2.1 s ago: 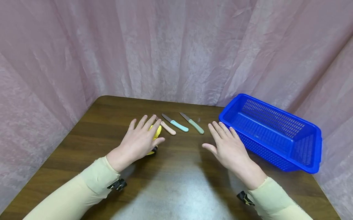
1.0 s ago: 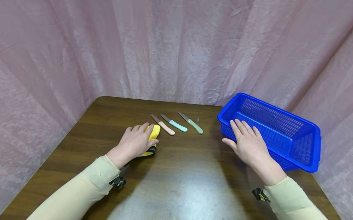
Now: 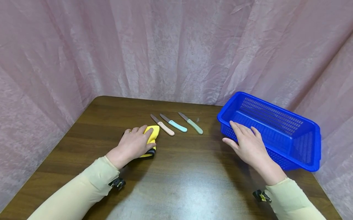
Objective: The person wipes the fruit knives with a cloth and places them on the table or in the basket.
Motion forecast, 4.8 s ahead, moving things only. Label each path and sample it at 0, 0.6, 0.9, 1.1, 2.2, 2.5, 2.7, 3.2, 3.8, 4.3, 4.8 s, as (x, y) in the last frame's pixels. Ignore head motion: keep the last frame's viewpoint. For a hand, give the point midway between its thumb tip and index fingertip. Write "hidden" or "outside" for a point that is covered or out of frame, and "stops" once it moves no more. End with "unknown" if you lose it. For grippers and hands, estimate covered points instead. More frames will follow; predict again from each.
blue plastic basket: (269, 130) (265, 127) (264, 125) (262, 124) (254, 118) stops
yellow cleaning cloth: (152, 136) (152, 136) (152, 136) (152, 136) (152, 136) (152, 136) (153, 136) (153, 137) (155, 125) (162, 121) (164, 121)
left hand: (152, 137) (151, 137) (151, 137) (151, 137) (151, 138) (152, 137) (152, 136) (151, 135) (154, 125) (161, 121) (164, 121)
right hand: (225, 130) (224, 130) (225, 129) (226, 129) (228, 130) (228, 130) (229, 130) (226, 127) (212, 126) (195, 127) (188, 126)

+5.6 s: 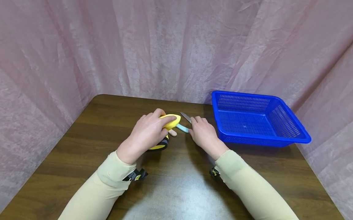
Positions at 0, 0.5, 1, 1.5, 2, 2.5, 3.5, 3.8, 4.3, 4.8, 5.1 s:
yellow cleaning cloth: (169, 123) (170, 123) (169, 123) (168, 123) (169, 123) (168, 122) (166, 116) (170, 115) (176, 119) (182, 125) (182, 127)
green-handled fruit knife: (190, 120) (190, 120) (190, 120) (189, 120) (190, 120) (191, 119) (193, 123) (194, 122) (192, 123) (194, 126) (193, 128)
left hand: (168, 123) (168, 123) (168, 123) (167, 124) (167, 124) (166, 123) (164, 116) (167, 116) (175, 122) (177, 128) (177, 130)
right hand: (189, 124) (189, 127) (189, 126) (191, 125) (194, 125) (193, 124) (194, 125) (195, 124) (193, 126) (194, 129) (194, 130)

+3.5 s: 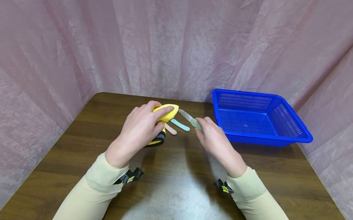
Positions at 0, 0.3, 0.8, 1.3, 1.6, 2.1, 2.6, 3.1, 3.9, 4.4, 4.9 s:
yellow cleaning cloth: (166, 114) (169, 114) (176, 118) (182, 124) (182, 125) (180, 125) (176, 121) (172, 119) (165, 115) (165, 113) (175, 117)
left hand: (164, 114) (167, 114) (175, 121) (177, 127) (177, 129) (175, 127) (174, 125) (168, 120) (161, 116) (161, 114) (172, 120)

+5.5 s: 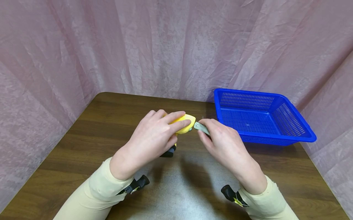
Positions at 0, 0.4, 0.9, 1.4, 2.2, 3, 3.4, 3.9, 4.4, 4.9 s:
yellow cleaning cloth: (184, 124) (184, 125) (184, 125) (180, 122) (174, 119) (169, 116) (168, 116) stops
left hand: (179, 126) (178, 127) (178, 127) (176, 125) (171, 122) (165, 118) (164, 117) stops

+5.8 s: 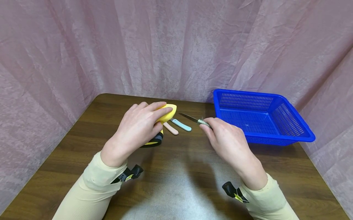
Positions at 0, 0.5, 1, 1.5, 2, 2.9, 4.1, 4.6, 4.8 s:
yellow cleaning cloth: (167, 114) (167, 114) (168, 115) (174, 118) (182, 125) (183, 126) (176, 120) (173, 118) (172, 118)
left hand: (162, 115) (162, 115) (164, 116) (171, 120) (178, 128) (179, 129) (178, 126) (170, 121) (169, 120)

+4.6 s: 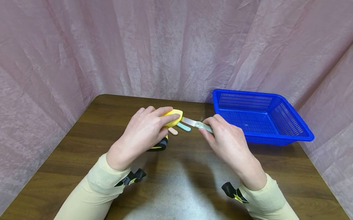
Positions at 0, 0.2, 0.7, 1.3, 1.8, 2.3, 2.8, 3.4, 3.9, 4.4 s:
yellow cleaning cloth: (172, 119) (171, 118) (167, 115) (169, 115) (180, 123) (185, 128) (184, 127) (181, 126) (177, 123) (174, 121)
left hand: (170, 121) (168, 120) (164, 117) (165, 117) (177, 125) (180, 130) (180, 130) (176, 127) stops

